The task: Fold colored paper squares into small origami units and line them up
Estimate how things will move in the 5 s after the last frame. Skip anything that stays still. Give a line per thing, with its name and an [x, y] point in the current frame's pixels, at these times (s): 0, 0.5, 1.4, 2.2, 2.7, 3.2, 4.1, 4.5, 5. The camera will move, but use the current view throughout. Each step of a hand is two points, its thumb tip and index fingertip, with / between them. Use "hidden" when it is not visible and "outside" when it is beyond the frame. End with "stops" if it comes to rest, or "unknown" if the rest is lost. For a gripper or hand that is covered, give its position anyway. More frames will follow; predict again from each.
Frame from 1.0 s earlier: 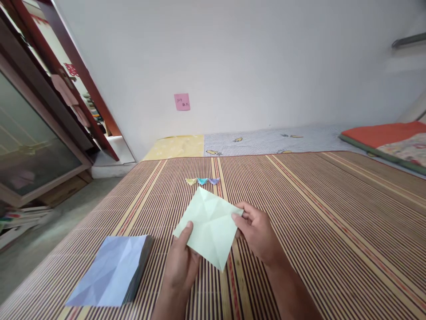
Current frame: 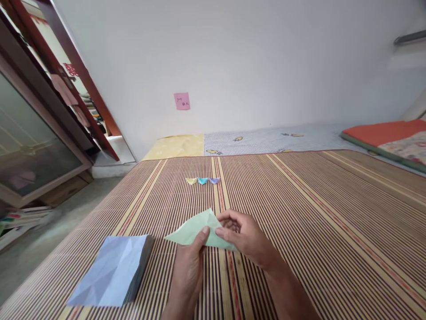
light green origami paper: [202, 231] [223, 238] [221, 234] [198, 219] [203, 220] [211, 225] [212, 228] [208, 212] [204, 229]
left hand: [209, 227]/[202, 214] [196, 221]/[198, 229] [211, 228]/[210, 227] [193, 220]/[190, 220] [202, 223]/[202, 235] [199, 220]/[203, 230] [198, 223]/[196, 214] [188, 216]/[198, 206] [213, 229]/[204, 248]
right hand: [215, 231]/[214, 226] [225, 222]/[233, 228] [223, 219]/[227, 225] [224, 215]/[220, 207] [218, 221]/[217, 220] [223, 212]/[218, 211] [232, 210]/[233, 214] [231, 218]/[225, 211] [215, 236]/[217, 231]

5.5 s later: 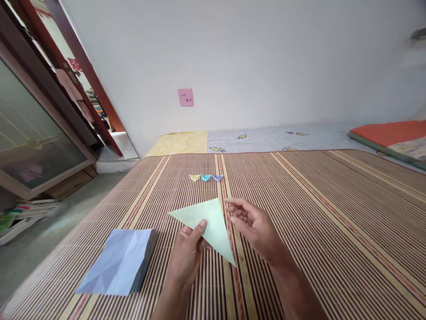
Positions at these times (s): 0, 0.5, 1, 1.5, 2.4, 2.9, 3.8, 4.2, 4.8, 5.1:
light green origami paper: [209, 225] [202, 215] [204, 216] [211, 215] [213, 216] [229, 230] [218, 223] [213, 222] stops
left hand: [209, 219]/[211, 227] [208, 219]/[211, 221] [214, 223]/[212, 227] [210, 220]/[211, 216] [209, 220]/[209, 217] [226, 232]/[221, 231] [223, 227]/[220, 218] [218, 225]/[218, 218] stops
right hand: [231, 216]/[224, 202] [218, 220]/[218, 226] [219, 217]/[222, 208] [227, 213]/[231, 217] [223, 219]/[225, 221] [231, 223]/[226, 221] [227, 221]/[230, 232] [226, 220]/[223, 212] [223, 222]/[218, 218] [222, 225]/[217, 216]

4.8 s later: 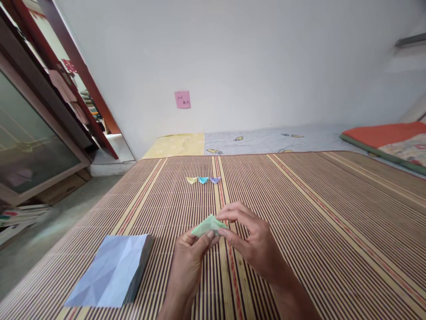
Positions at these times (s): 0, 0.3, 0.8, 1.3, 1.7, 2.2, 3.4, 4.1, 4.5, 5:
left hand: [216, 230]/[216, 222] [217, 231]/[218, 222] [218, 230]/[218, 225] [208, 229]/[206, 231] [213, 226]/[210, 221] [214, 227]/[215, 220] [206, 224]/[204, 223] [209, 227]/[207, 228] [206, 225]/[203, 229] [204, 227]/[201, 230]
right hand: [221, 227]/[216, 222] [220, 229]/[214, 221] [223, 233]/[216, 237] [224, 231]/[215, 235] [226, 217]/[226, 225] [221, 223]/[220, 228] [216, 229]/[216, 231] [216, 223]/[222, 232] stops

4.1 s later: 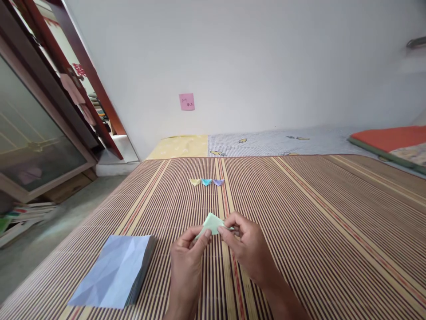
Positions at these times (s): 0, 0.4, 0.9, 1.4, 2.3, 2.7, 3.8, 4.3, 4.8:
light green origami paper: [212, 224] [211, 226] [212, 227] [217, 233] [225, 242] [213, 236] [212, 235] [209, 229] [212, 235]
left hand: [212, 229]/[210, 231] [209, 228]/[206, 232] [208, 230]/[204, 233] [216, 233]/[212, 238] [227, 238]/[228, 240] [212, 228]/[217, 231] [209, 228]/[209, 238] [204, 227]/[206, 232] [210, 229]/[210, 231]
right hand: [219, 226]/[225, 236] [219, 227]/[224, 236] [218, 229]/[223, 234] [216, 229]/[216, 218] [220, 226]/[224, 238] [214, 236]/[215, 230] [210, 234]/[216, 242] [208, 244]/[218, 254] [218, 236]/[222, 243]

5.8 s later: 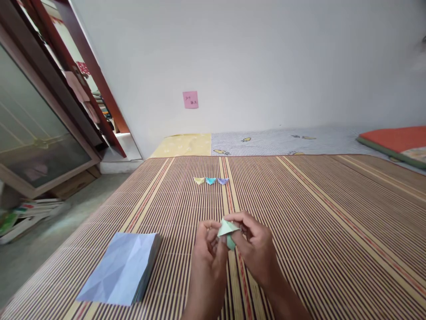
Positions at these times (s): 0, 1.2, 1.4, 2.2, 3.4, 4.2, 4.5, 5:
light green origami paper: [228, 232] [220, 227] [220, 231] [233, 243] [218, 224] [217, 236] [219, 241] [219, 235]
left hand: [229, 231]/[224, 231] [216, 227]/[217, 225] [216, 227]/[215, 228] [226, 234]/[227, 247] [213, 229]/[215, 226] [217, 230]/[216, 227] [217, 230]/[218, 234] [214, 227]/[217, 230]
right hand: [231, 226]/[224, 223] [227, 224]/[223, 229] [225, 225]/[225, 232] [230, 226]/[235, 241] [227, 231]/[222, 233] [223, 235]/[226, 242] [225, 231]/[229, 245] [220, 234]/[227, 245]

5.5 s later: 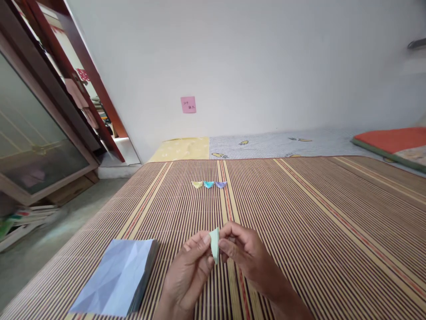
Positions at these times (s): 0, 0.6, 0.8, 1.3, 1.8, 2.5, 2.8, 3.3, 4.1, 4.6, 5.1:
light green origami paper: [215, 243] [219, 235] [223, 236] [217, 236] [220, 234] [222, 236] [221, 235] [221, 236] [213, 231] stops
left hand: [214, 234]/[213, 242] [214, 233]/[214, 235] [216, 234]/[218, 232] [215, 236]/[212, 236] [219, 236]/[219, 236] [216, 232]/[226, 236] [219, 235]/[225, 239] [221, 236]/[224, 240] [213, 234]/[212, 232] [212, 236]/[216, 239] [212, 234]/[208, 233]
right hand: [218, 240]/[220, 250] [226, 234]/[220, 234] [223, 235]/[216, 235] [226, 237]/[216, 238] [226, 231]/[220, 237] [229, 234]/[228, 237] [231, 235]/[228, 238] [226, 229]/[226, 242] [221, 236]/[219, 242] [221, 236]/[220, 244] [221, 235]/[224, 242]

